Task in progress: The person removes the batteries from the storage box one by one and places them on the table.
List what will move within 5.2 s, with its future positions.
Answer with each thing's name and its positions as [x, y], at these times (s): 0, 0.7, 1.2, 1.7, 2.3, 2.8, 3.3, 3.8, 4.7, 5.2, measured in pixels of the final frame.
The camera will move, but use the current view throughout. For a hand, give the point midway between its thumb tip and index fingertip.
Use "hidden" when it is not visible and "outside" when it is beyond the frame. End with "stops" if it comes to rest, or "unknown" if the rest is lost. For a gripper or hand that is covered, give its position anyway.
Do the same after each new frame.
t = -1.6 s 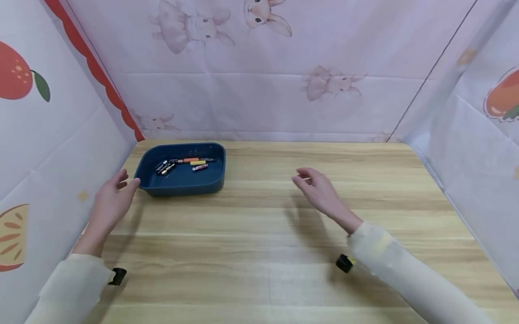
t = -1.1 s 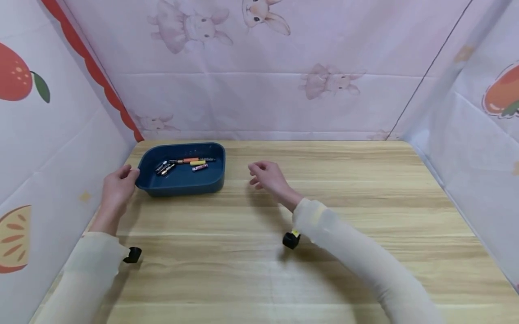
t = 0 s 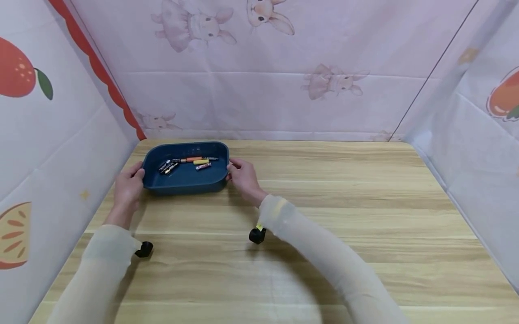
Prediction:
dark blue storage box: [186, 167] [203, 169] [215, 172] [227, 180] [243, 189] [251, 196] [259, 203] [266, 209] [266, 221] [265, 227]
left hand: [137, 163] [156, 165] [169, 169] [180, 177] [195, 186] [202, 193] [208, 200] [216, 205] [213, 218] [213, 222]
right hand: [225, 161] [241, 164] [254, 168] [267, 176] [285, 187] [295, 194] [304, 201] [311, 207] [314, 220] [314, 227]

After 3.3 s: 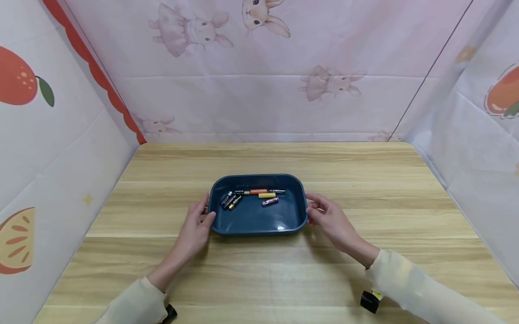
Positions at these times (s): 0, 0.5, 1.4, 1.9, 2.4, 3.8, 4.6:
dark blue storage box: [258, 204] [265, 210] [265, 223] [264, 228] [262, 231] [253, 238] [253, 238]
red battery: [270, 202] [270, 202] [270, 202] [270, 202] [270, 202] [270, 202] [267, 234]
left hand: [207, 202] [214, 207] [212, 220] [211, 224] [209, 227] [201, 231] [201, 231]
right hand: [302, 201] [310, 208] [312, 221] [312, 227] [310, 232] [302, 232] [269, 224]

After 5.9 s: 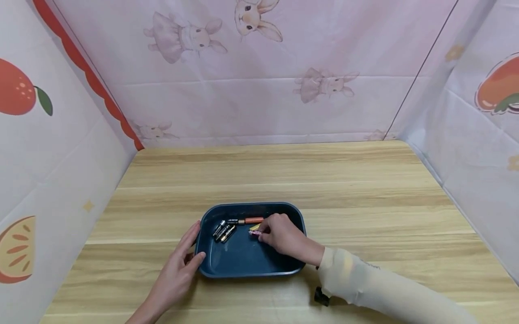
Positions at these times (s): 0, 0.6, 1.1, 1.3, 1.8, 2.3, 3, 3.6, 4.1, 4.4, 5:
red battery: [256, 233] [270, 174] [302, 162] [305, 169] [300, 179] stops
right hand: [255, 236] [268, 182] [296, 168] [300, 175] [296, 185] [296, 186] [297, 186] [298, 176] [297, 168] [280, 190] [267, 216]

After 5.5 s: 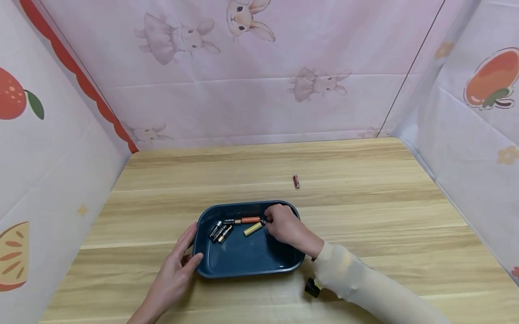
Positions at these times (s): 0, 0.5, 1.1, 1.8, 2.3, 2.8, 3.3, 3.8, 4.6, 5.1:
black battery: [264, 221] [265, 225] [263, 205] [299, 163] [313, 168] [310, 175] [307, 178] stops
right hand: [263, 225] [266, 230] [259, 206] [293, 165] [308, 167] [305, 178] [302, 181] [302, 184] [303, 183] [304, 179]

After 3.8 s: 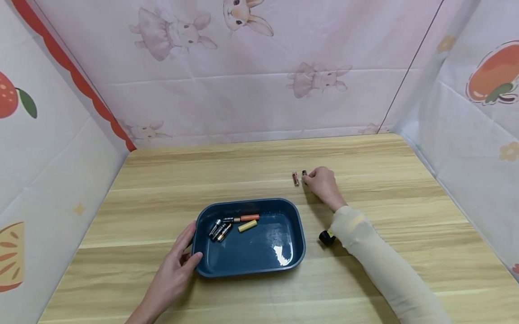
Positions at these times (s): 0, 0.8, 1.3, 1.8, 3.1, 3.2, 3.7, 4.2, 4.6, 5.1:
right hand: [302, 182] [302, 181] [303, 177] [289, 165] [246, 223] [245, 224] [248, 228] stops

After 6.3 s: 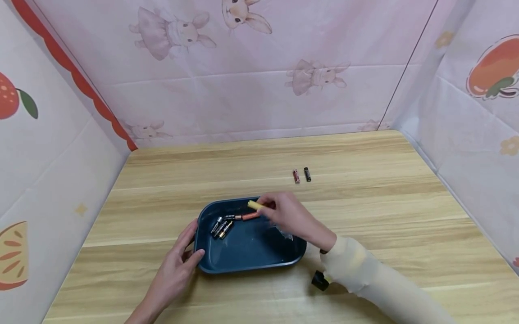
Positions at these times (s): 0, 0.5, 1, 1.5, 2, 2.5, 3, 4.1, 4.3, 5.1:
yellow battery: [255, 206] [289, 157] [321, 137] [325, 152] [321, 166] [317, 170] stops
right hand: [253, 210] [285, 163] [314, 145] [319, 158] [316, 173] [313, 177] [312, 176] [315, 163] [304, 160] [248, 210]

